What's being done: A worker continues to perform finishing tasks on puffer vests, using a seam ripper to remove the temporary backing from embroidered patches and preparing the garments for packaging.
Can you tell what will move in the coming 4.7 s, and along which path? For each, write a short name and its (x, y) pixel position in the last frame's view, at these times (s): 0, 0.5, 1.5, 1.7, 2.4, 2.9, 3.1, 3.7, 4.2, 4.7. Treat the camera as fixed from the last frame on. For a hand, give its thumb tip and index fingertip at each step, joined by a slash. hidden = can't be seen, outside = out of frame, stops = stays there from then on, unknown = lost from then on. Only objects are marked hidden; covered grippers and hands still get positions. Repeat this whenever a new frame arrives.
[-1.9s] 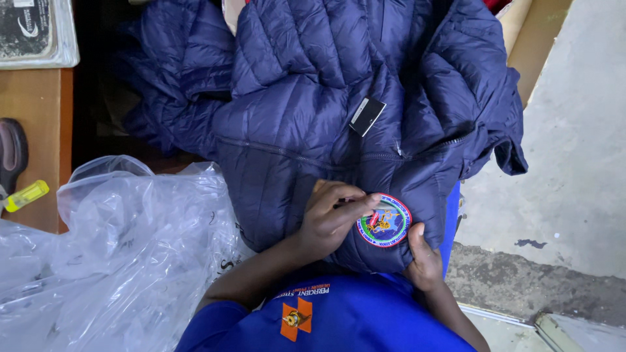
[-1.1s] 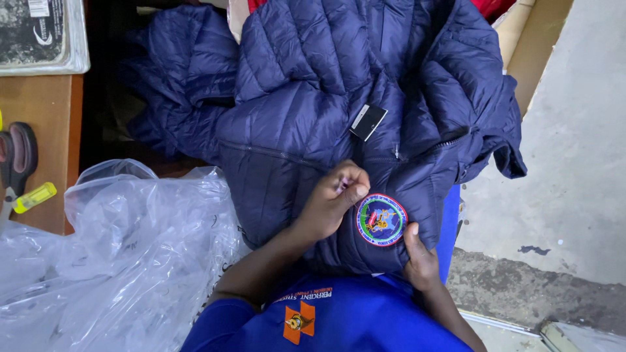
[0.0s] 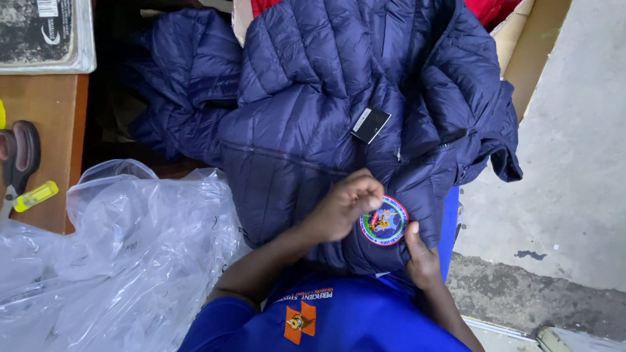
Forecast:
pink thread snips: hidden (338, 195) (352, 209) (355, 211) (361, 210) (358, 207) (359, 207) (359, 207) (355, 206) (357, 197)
left hand: (378, 199)/(380, 200) (370, 192)/(371, 181) (355, 221)/(367, 201) (363, 220)/(368, 197) (366, 218)/(374, 201) (365, 214)/(374, 197) (366, 215)/(375, 198) (367, 215)/(374, 196) (365, 216)/(372, 195) (365, 211)/(371, 190)
right hand: (421, 227)/(411, 211) (415, 233)/(412, 212) (409, 219)/(413, 192) (407, 219)/(413, 192) (408, 221)/(413, 192) (408, 219)/(415, 191) (407, 220)/(414, 192) (409, 226)/(412, 198) (409, 226)/(414, 195) (407, 231)/(407, 198)

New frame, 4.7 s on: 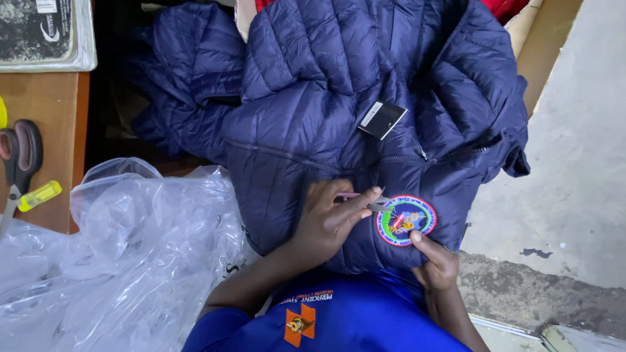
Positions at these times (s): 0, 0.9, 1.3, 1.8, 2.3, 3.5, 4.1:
pink thread snips: (362, 199) (365, 197) (366, 197) (365, 197) (370, 197) (372, 190) (372, 191)
left hand: (370, 213)/(376, 192) (370, 208)/(383, 196) (372, 208)/(384, 195) (373, 207)/(385, 197) (379, 209)/(392, 192) (376, 204)/(391, 193) (378, 202)/(391, 191)
right hand: (413, 233)/(413, 199) (416, 241)/(418, 209) (419, 241)/(420, 211) (409, 239)/(411, 203) (408, 237)/(413, 208) (408, 238)/(411, 209) (413, 236)/(417, 204)

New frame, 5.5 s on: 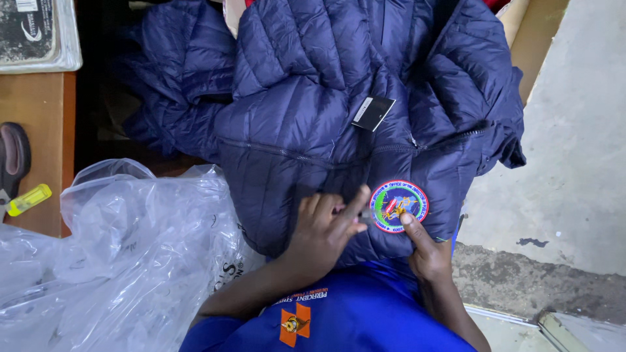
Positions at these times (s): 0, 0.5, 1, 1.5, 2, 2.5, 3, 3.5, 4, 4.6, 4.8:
pink thread snips: (354, 212) (359, 207) (362, 205) (354, 213) (356, 215) (364, 216) (364, 220) (373, 221) (367, 219) (375, 227) (375, 228)
left hand: (363, 224)/(365, 188) (359, 215)/(375, 200) (359, 215)/(377, 202) (366, 227)/(371, 206) (358, 223)/(369, 206) (363, 222)/(375, 206) (367, 229)/(376, 211) (375, 230)/(385, 213) (364, 227)/(372, 210) (374, 235)/(381, 218) (376, 235)/(384, 216)
right hand: (409, 213)/(418, 187) (408, 215)/(415, 192) (407, 216)/(414, 193) (411, 213)/(420, 187) (411, 215)/(420, 188) (413, 217)/(423, 190) (414, 217)/(421, 191) (421, 216)/(426, 189) (413, 219)/(422, 190) (433, 222)/(436, 197) (431, 222)/(434, 197)

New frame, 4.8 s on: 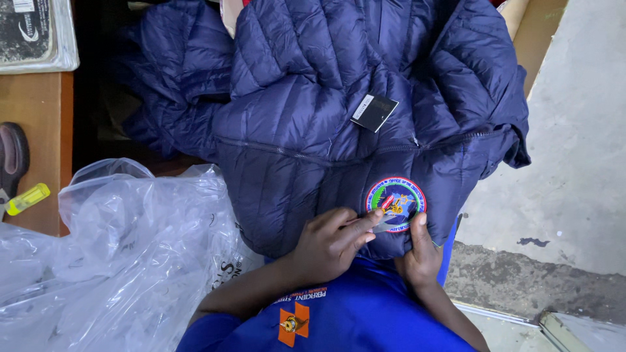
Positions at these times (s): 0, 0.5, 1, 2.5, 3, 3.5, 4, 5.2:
pink thread snips: (371, 227) (373, 227) (375, 227) (373, 225) (375, 225) (371, 226) (377, 244) hidden
left hand: (372, 234)/(380, 215) (373, 238)/(383, 218) (376, 235)/(388, 222) (374, 232)/(382, 213) (375, 234)/(385, 219) (376, 231)/(387, 216) (378, 260)/(404, 253) (366, 184)/(386, 167)
right hand: (429, 220)/(431, 195) (427, 220)/(428, 196) (424, 221)/(424, 197) (423, 224)/(422, 202) (427, 226)/(423, 205) (425, 223)/(422, 199) (392, 243)/(391, 225) (392, 248)/(389, 223)

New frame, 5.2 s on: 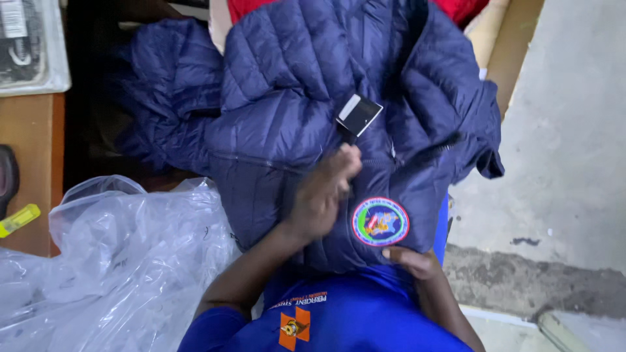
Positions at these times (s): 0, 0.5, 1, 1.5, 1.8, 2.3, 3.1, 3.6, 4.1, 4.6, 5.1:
pink thread snips: hidden (370, 241) (354, 218) (356, 223) (358, 222) (355, 220) (353, 220) (354, 223) (350, 236) (358, 231) (365, 215)
left hand: (357, 188)/(375, 171) (362, 226)/(377, 208) (365, 228)/(371, 199) (362, 228)/(369, 206) (363, 227)/(371, 205) (362, 223)/(365, 207) (358, 224)/(361, 204) (359, 221)/(365, 208) (365, 238)/(365, 209) (361, 230)/(378, 220) (362, 228)/(383, 229)
right hand: (386, 251)/(383, 226) (390, 240)/(388, 208) (389, 242)/(395, 207) (388, 247)/(395, 211) (386, 247)/(393, 211) (384, 245)/(392, 211) (388, 247)/(396, 210) (380, 245)/(384, 217) (373, 243)/(376, 221) (380, 244)/(378, 225) (381, 247)/(380, 230)

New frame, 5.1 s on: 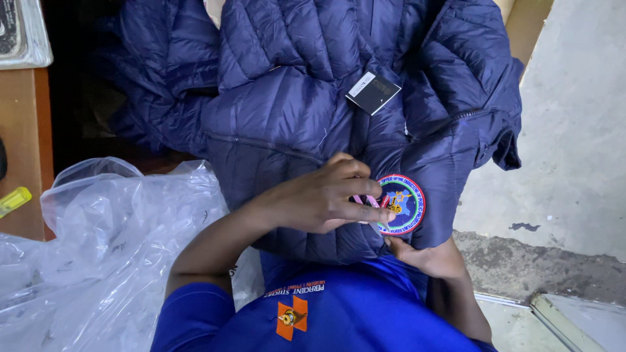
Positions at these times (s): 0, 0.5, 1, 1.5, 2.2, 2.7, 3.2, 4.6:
pink thread snips: (371, 204) (372, 203) (374, 200) (374, 198) (373, 205) (373, 205) (348, 249) (366, 199)
left hand: (368, 218)/(389, 219) (369, 218)/(391, 223) (371, 217)/(390, 223) (370, 217)/(387, 224) (373, 215)/(386, 220) (372, 214)/(390, 219) (374, 267)/(385, 249) (366, 212)/(387, 212)

